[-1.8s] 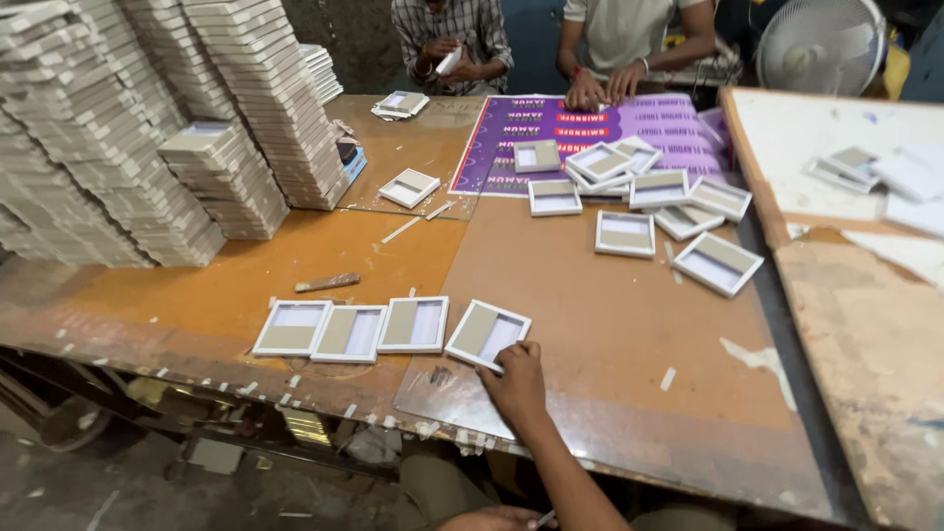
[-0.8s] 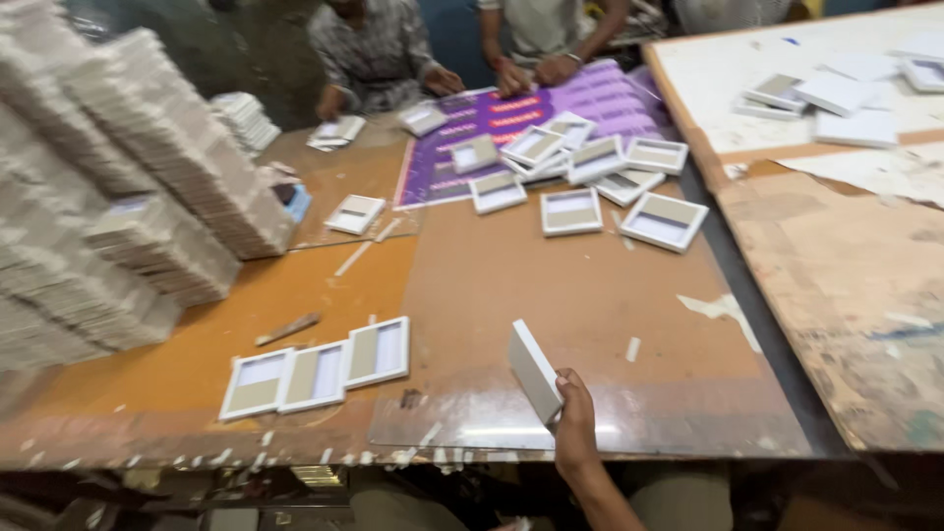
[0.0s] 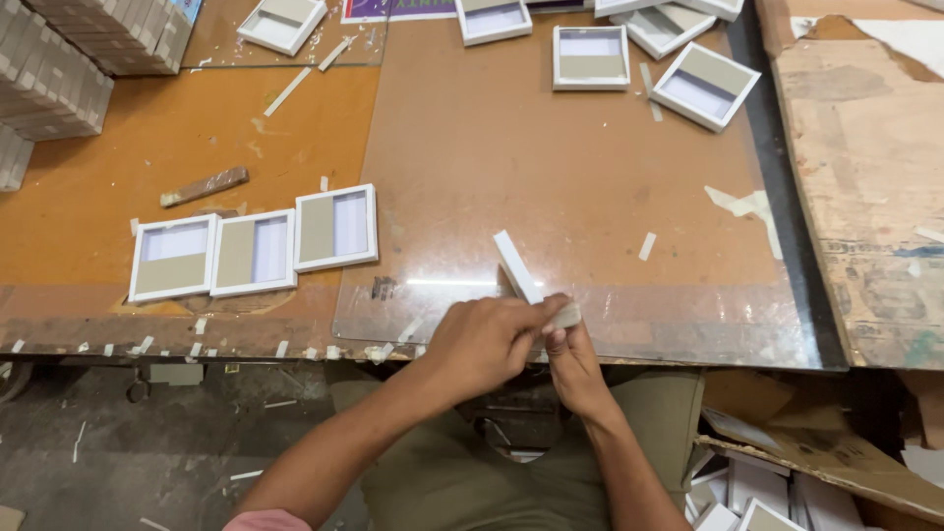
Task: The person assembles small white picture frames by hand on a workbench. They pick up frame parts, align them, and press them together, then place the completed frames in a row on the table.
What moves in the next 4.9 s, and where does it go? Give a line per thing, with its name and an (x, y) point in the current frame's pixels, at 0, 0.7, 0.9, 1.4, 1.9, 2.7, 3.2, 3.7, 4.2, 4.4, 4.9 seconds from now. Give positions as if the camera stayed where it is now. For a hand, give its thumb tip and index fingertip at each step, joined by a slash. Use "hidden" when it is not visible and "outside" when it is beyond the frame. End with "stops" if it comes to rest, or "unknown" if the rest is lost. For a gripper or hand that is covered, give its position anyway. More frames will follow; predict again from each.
small white picture frame: (519, 274) (536, 263) (522, 263) (522, 286) (516, 271) (528, 291) (521, 332) (524, 302) (531, 280) (522, 299) (537, 298)
flat smoothing stick: (558, 316) (534, 288) (548, 311) (527, 298) (548, 300) (515, 266) (515, 314) (451, 220) (525, 307) (523, 317) (516, 342)
left hand: (532, 314)/(557, 279) (525, 313)/(535, 275) (529, 302)/(554, 271) (523, 317)/(536, 282) (535, 321)/(543, 276) (522, 281)/(515, 241) (519, 337)/(526, 286) (451, 223)/(453, 207) (537, 331)/(547, 312) (521, 337)/(529, 315) (499, 354)/(520, 336)
right hand: (557, 328)/(542, 300) (528, 315)/(531, 310) (526, 323)/(525, 317) (519, 339)/(529, 292) (527, 329)/(529, 297) (523, 333)/(535, 283) (526, 349)/(514, 307) (545, 306)/(567, 275) (538, 335)/(586, 258) (533, 354)/(579, 266) (537, 357)/(567, 269)

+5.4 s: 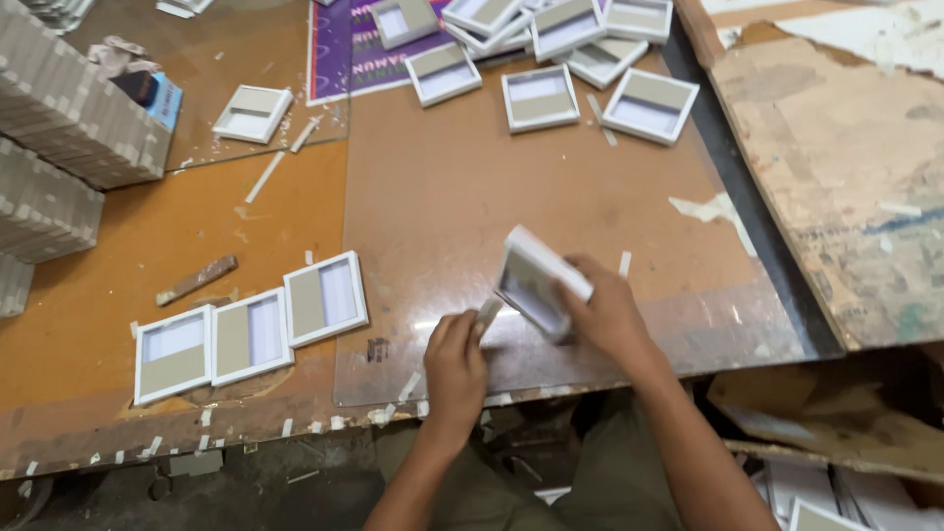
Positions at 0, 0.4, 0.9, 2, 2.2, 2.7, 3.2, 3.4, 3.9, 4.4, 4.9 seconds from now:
small white picture frame: (541, 283) (537, 267) (520, 273) (526, 285) (510, 284) (507, 280) (713, 345) (737, 385) hidden hidden hidden
small white picture frame: (326, 298) (326, 298) (326, 298) (326, 298) (326, 298) (326, 298) (326, 298) (326, 298) (326, 298) (326, 298) (427, 336)
flat smoothing stick: (485, 316) (486, 302) (551, 309) (518, 289) (513, 286) (490, 322) (423, 311) (423, 303) (424, 300) (391, 372) (417, 335)
left hand: (476, 327)/(477, 311) (488, 325)/(479, 307) (546, 338)/(535, 314) (503, 264)/(503, 257) (568, 286)/(566, 282) (489, 350)/(492, 319) (423, 317)/(416, 301) (420, 315)/(417, 299) (423, 316)/(418, 302) (391, 380)/(381, 371) (403, 366)/(398, 326)
right hand: (556, 278)/(561, 264) (591, 321)/(603, 301) (558, 322)/(558, 299) (559, 322)/(560, 301) (572, 323)/(574, 310) (550, 324)/(567, 287) (692, 417)/(707, 380) (695, 406)/(722, 368) (748, 450)/(782, 447) (374, 346)/(353, 311) (459, 369)/(446, 344)

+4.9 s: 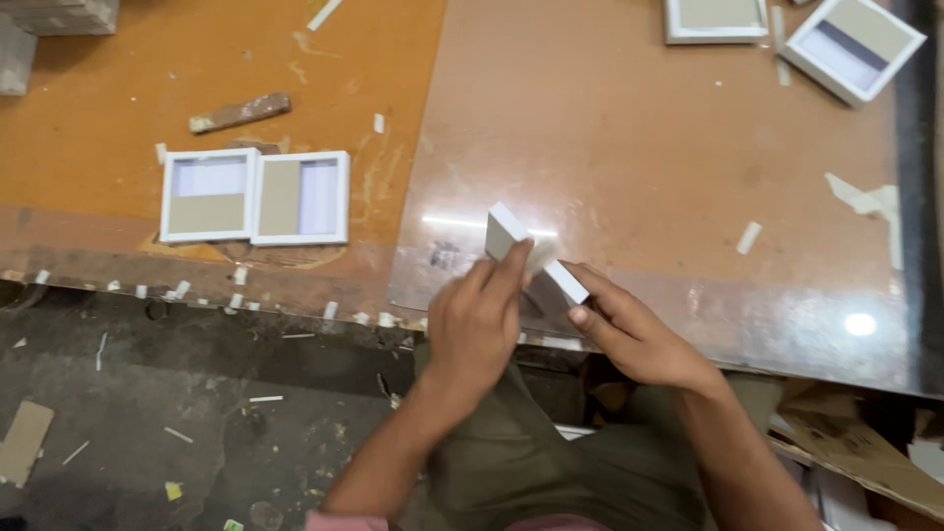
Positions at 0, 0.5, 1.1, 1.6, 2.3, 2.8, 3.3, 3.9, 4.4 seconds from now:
small white picture frame: (534, 261) (511, 267) (527, 247) (531, 269) (549, 276) (548, 324) (531, 293) (621, 264) (619, 247)
flat smoothing stick: (535, 260) (436, 171) (570, 287) (545, 289) (503, 189) (578, 363) (565, 290) (542, 236) (578, 267)
left hand: (508, 288)/(519, 245) (433, 187)/(436, 176) (555, 283)/(549, 274) (552, 298)/(534, 265) (521, 214)/(518, 198) (603, 375)/(572, 298) (557, 279)/(543, 267) (532, 249)/(537, 233) (605, 285)/(618, 275)
right hand: (567, 307)/(551, 275) (559, 296)/(541, 290) (539, 298)/(538, 284) (537, 328)/(536, 280) (555, 311)/(558, 280) (550, 398)/(548, 294) (549, 337)/(539, 289) (617, 279)/(667, 253) (599, 310)/(704, 235)

